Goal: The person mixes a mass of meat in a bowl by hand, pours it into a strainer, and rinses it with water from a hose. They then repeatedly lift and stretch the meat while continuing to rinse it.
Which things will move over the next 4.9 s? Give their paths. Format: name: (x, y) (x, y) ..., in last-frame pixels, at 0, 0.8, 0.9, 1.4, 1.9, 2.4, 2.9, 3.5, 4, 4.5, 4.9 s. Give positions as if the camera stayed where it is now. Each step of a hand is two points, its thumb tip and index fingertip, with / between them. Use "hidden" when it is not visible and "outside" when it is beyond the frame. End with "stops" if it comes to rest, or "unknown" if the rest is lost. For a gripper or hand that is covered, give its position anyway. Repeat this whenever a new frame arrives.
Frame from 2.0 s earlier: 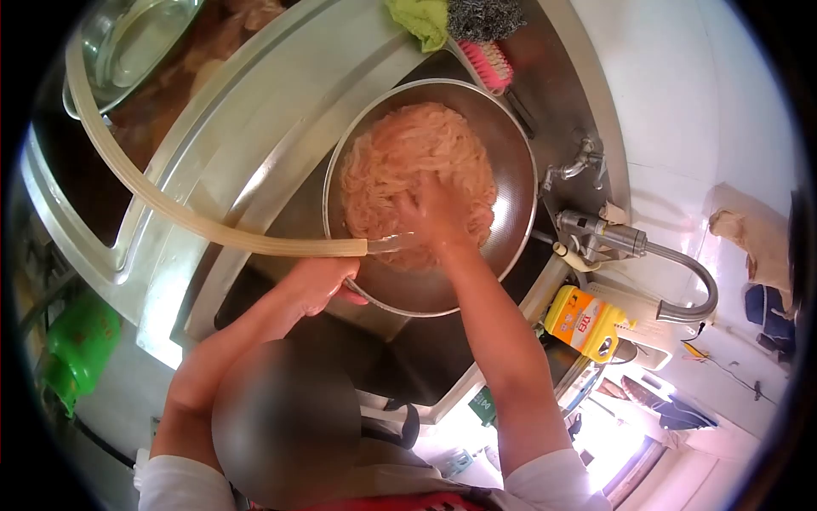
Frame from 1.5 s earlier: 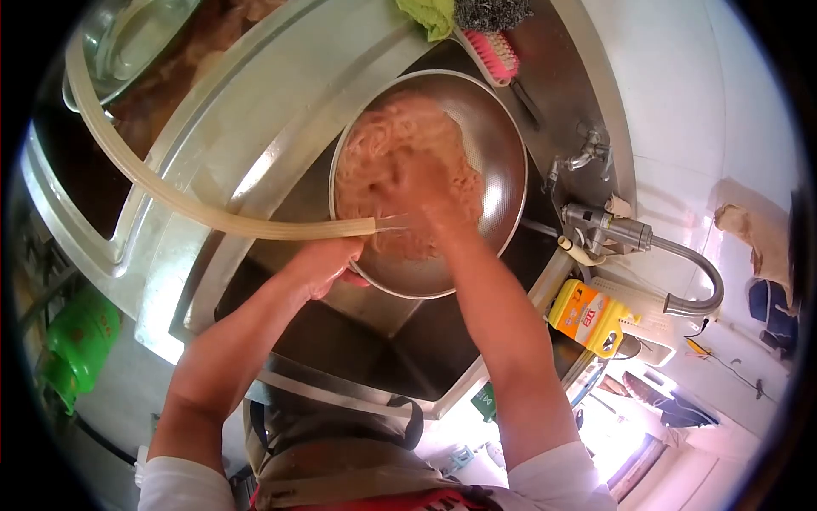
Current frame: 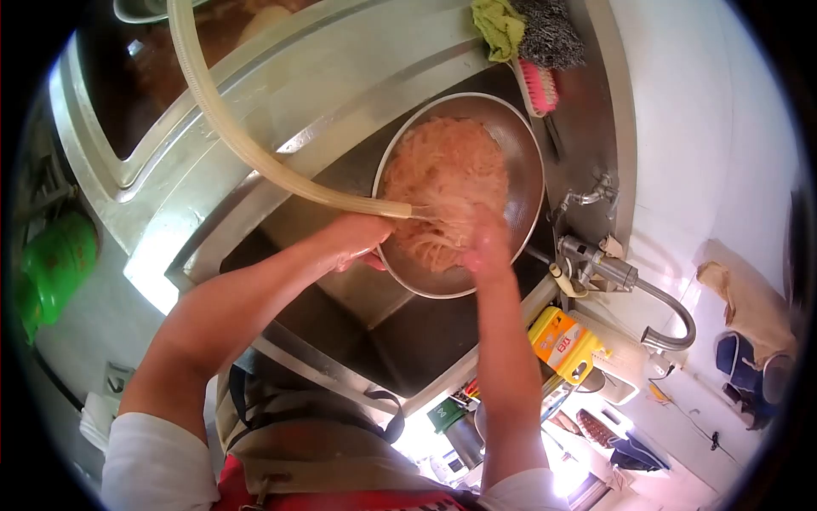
mass of pink meat strips: (446, 189) (592, 275) (546, 258) (442, 195) (442, 170) (509, 243) (562, 261) (437, 200) (443, 181) (446, 189) (547, 256)
left hand: (400, 217)/(401, 226) (390, 226)/(395, 224) (391, 226)/(398, 224) (389, 221)/(395, 211) (389, 226)/(394, 225) (389, 223)/(398, 212) (391, 225)/(394, 223) (395, 222)/(400, 220) (394, 221)/(398, 222) (385, 229)/(390, 228) (387, 232)/(393, 227)
right hand: (475, 209)/(463, 203) (761, 378)/(764, 350) (705, 340)/(715, 315) (559, 223)/(565, 200) (430, 175)/(444, 153) (634, 286)/(624, 244) (723, 362)/(746, 321) (610, 230)/(604, 209) (411, 220)/(419, 201) (444, 180)/(440, 175) (686, 311)/(678, 279)

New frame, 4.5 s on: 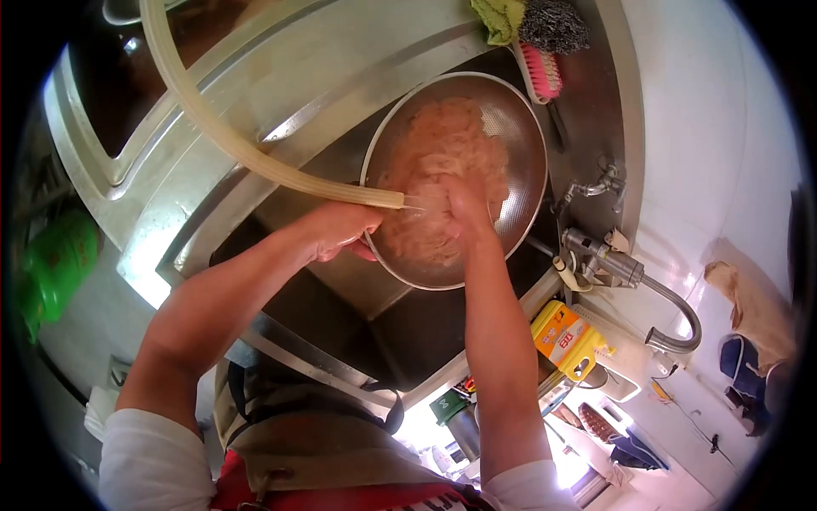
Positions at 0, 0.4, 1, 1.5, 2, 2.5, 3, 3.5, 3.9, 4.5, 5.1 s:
mass of pink meat strips: (444, 179) (549, 250) (526, 241) (437, 170) (449, 164) (543, 256) (541, 240) (441, 173) (437, 159) (431, 186) (569, 263)
left hand: (378, 221)/(385, 219) (380, 224)/(387, 218) (383, 231)/(387, 227) (384, 227)/(390, 225) (383, 220)/(386, 222) (388, 220)/(395, 218) (383, 220)/(392, 219) (386, 213)/(394, 207) (380, 212)/(393, 207) (389, 207)/(397, 208) (383, 215)/(393, 208)
right hand: (442, 169)/(438, 164) (694, 315)/(686, 280) (686, 313)/(682, 285) (399, 232)/(401, 214) (439, 157)/(453, 139) (688, 334)/(680, 289) (671, 344)/(695, 302) (566, 213)/(568, 188) (423, 181)/(440, 139) (452, 191)/(452, 166) (706, 346)/(716, 308)

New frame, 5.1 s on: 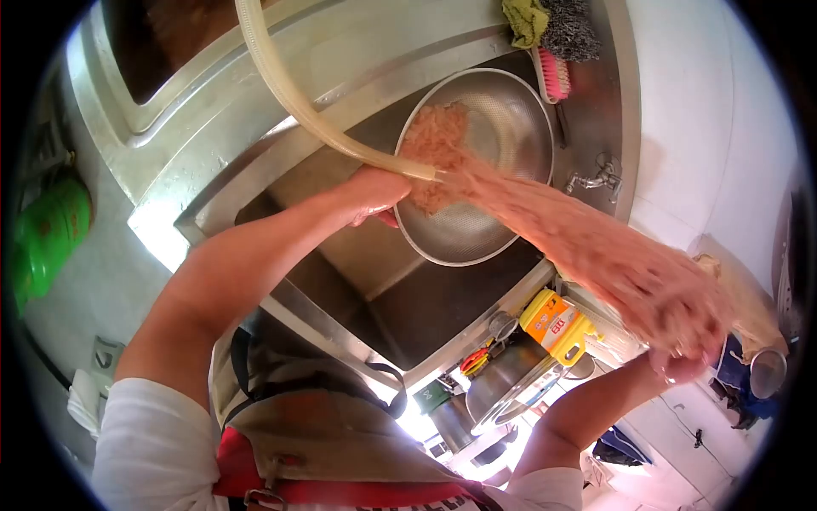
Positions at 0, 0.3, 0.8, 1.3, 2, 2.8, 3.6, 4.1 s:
mass of pink meat strips: (574, 240) (466, 177) (454, 166) (450, 201) (574, 215) (470, 149) (473, 165) (456, 168)
left hand: (411, 186)/(418, 182) (410, 187)/(415, 180) (410, 181)/(417, 180) (412, 195)/(420, 190) (406, 194)/(412, 190) (406, 196)/(407, 193) (409, 192)/(412, 187) (397, 201)/(382, 202)
right hand: (696, 313)/(703, 284) (575, 221)/(574, 205) (433, 138)/(435, 118) (446, 190)/(442, 181) (715, 323)/(725, 294) (433, 125)/(456, 106) (478, 249)/(479, 243) (438, 246)/(439, 240)

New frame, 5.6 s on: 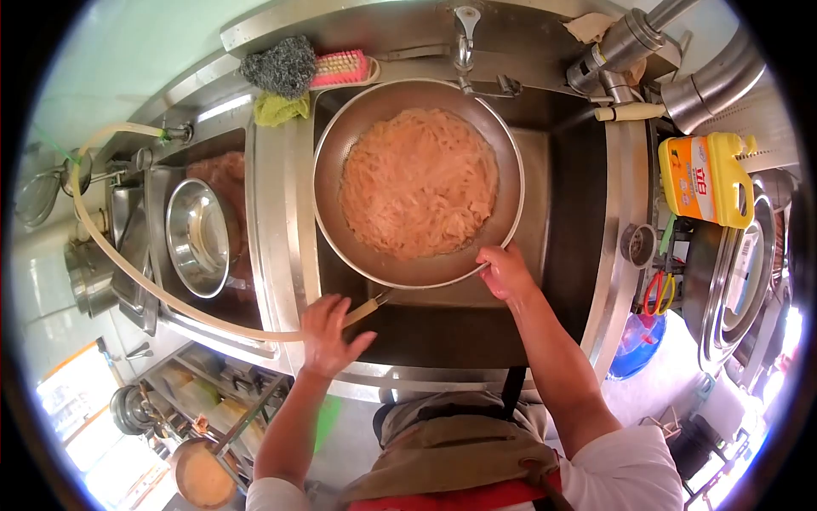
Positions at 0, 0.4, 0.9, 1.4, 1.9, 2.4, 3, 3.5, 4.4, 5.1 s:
round metal strainer: (419, 184) (417, 184) (418, 184) (418, 183) (423, 184) (432, 190) (425, 187) (420, 185) (434, 193) (426, 187)
mass of pink meat strips: (419, 183) (417, 182) (418, 183) (418, 174) (451, 176) (290, 201) (478, 204) (422, 167) (382, 115) (442, 194)
left hand: (354, 319)/(345, 305) (345, 290)/(337, 275) (363, 287)/(353, 267) (431, 208)/(413, 201) (455, 213)/(454, 207) unknown

